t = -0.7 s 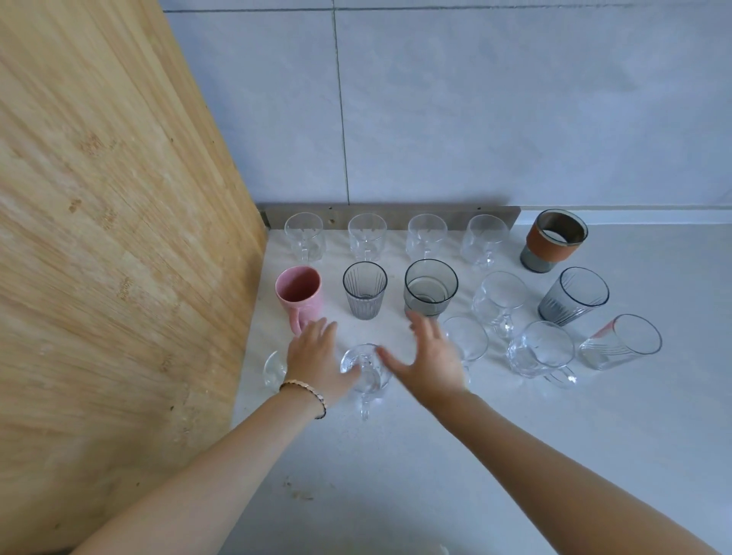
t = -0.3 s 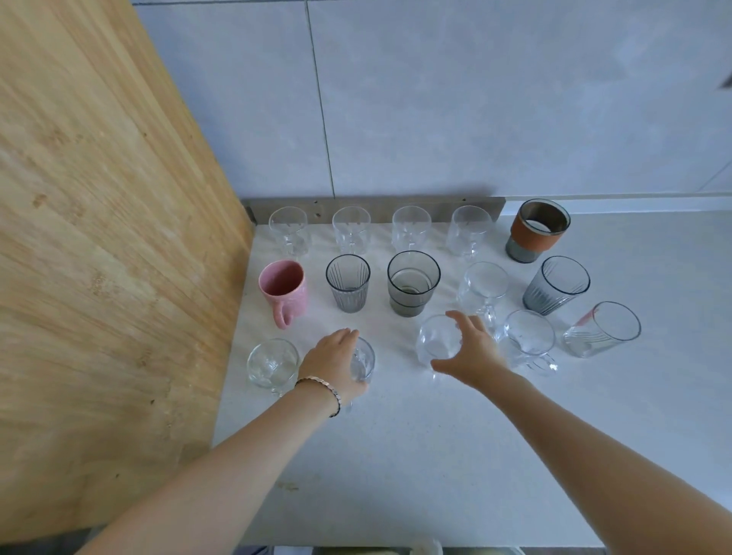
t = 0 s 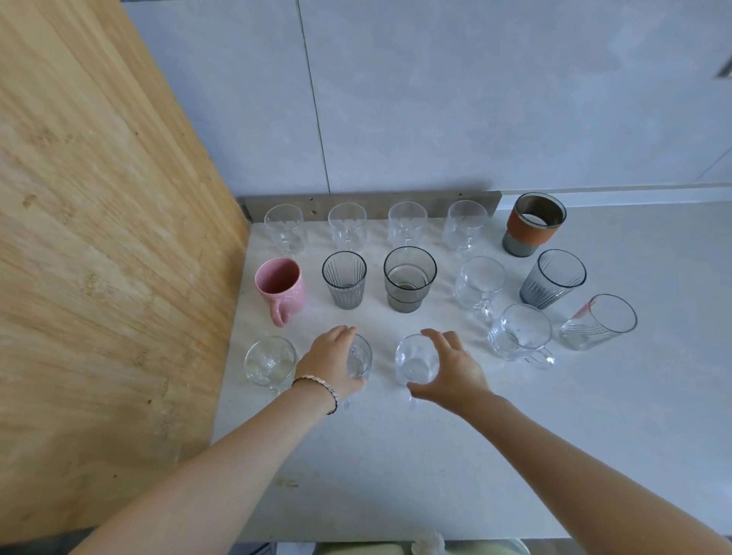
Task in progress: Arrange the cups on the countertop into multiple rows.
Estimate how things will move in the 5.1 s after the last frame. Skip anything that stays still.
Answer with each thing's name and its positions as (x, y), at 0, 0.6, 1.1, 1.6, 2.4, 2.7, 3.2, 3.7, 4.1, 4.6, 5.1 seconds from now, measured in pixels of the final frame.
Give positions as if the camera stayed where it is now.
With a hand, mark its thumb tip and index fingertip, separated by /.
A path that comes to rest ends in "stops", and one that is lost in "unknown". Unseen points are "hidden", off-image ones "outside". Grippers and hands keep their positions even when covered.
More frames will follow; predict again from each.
clear faceted glass mug: (519, 333) (519, 329) (497, 365) (492, 358) stops
clear glass cup with handle: (479, 283) (479, 283) (479, 283) (479, 283) (486, 285) (489, 289) (490, 288) (488, 284) (495, 286) stops
clear glass with red lettering: (597, 323) (597, 323) (597, 323) (597, 323) (597, 323) (597, 323) (597, 323) (597, 323) (592, 345) (583, 355) (583, 355)
left hand: (366, 374)/(354, 322) (436, 376)/(408, 319) (441, 374)/(416, 321) (437, 374)/(413, 321) (443, 368)/(423, 324) (442, 369)/(423, 325) (482, 304)/(467, 274) (505, 299)/(477, 266) (513, 298)/(473, 260) (530, 366)/(483, 336) (531, 360)/(483, 329)
right hand: (409, 385)/(420, 329) (507, 344)/(525, 298) (483, 383)/(500, 332) (476, 342)/(503, 299) (473, 301)/(494, 254) (473, 386)/(506, 332) (502, 350)/(531, 310) (602, 333)/(616, 285) (593, 359)/(598, 320) (572, 290)/(593, 256) (547, 293)/(553, 253)

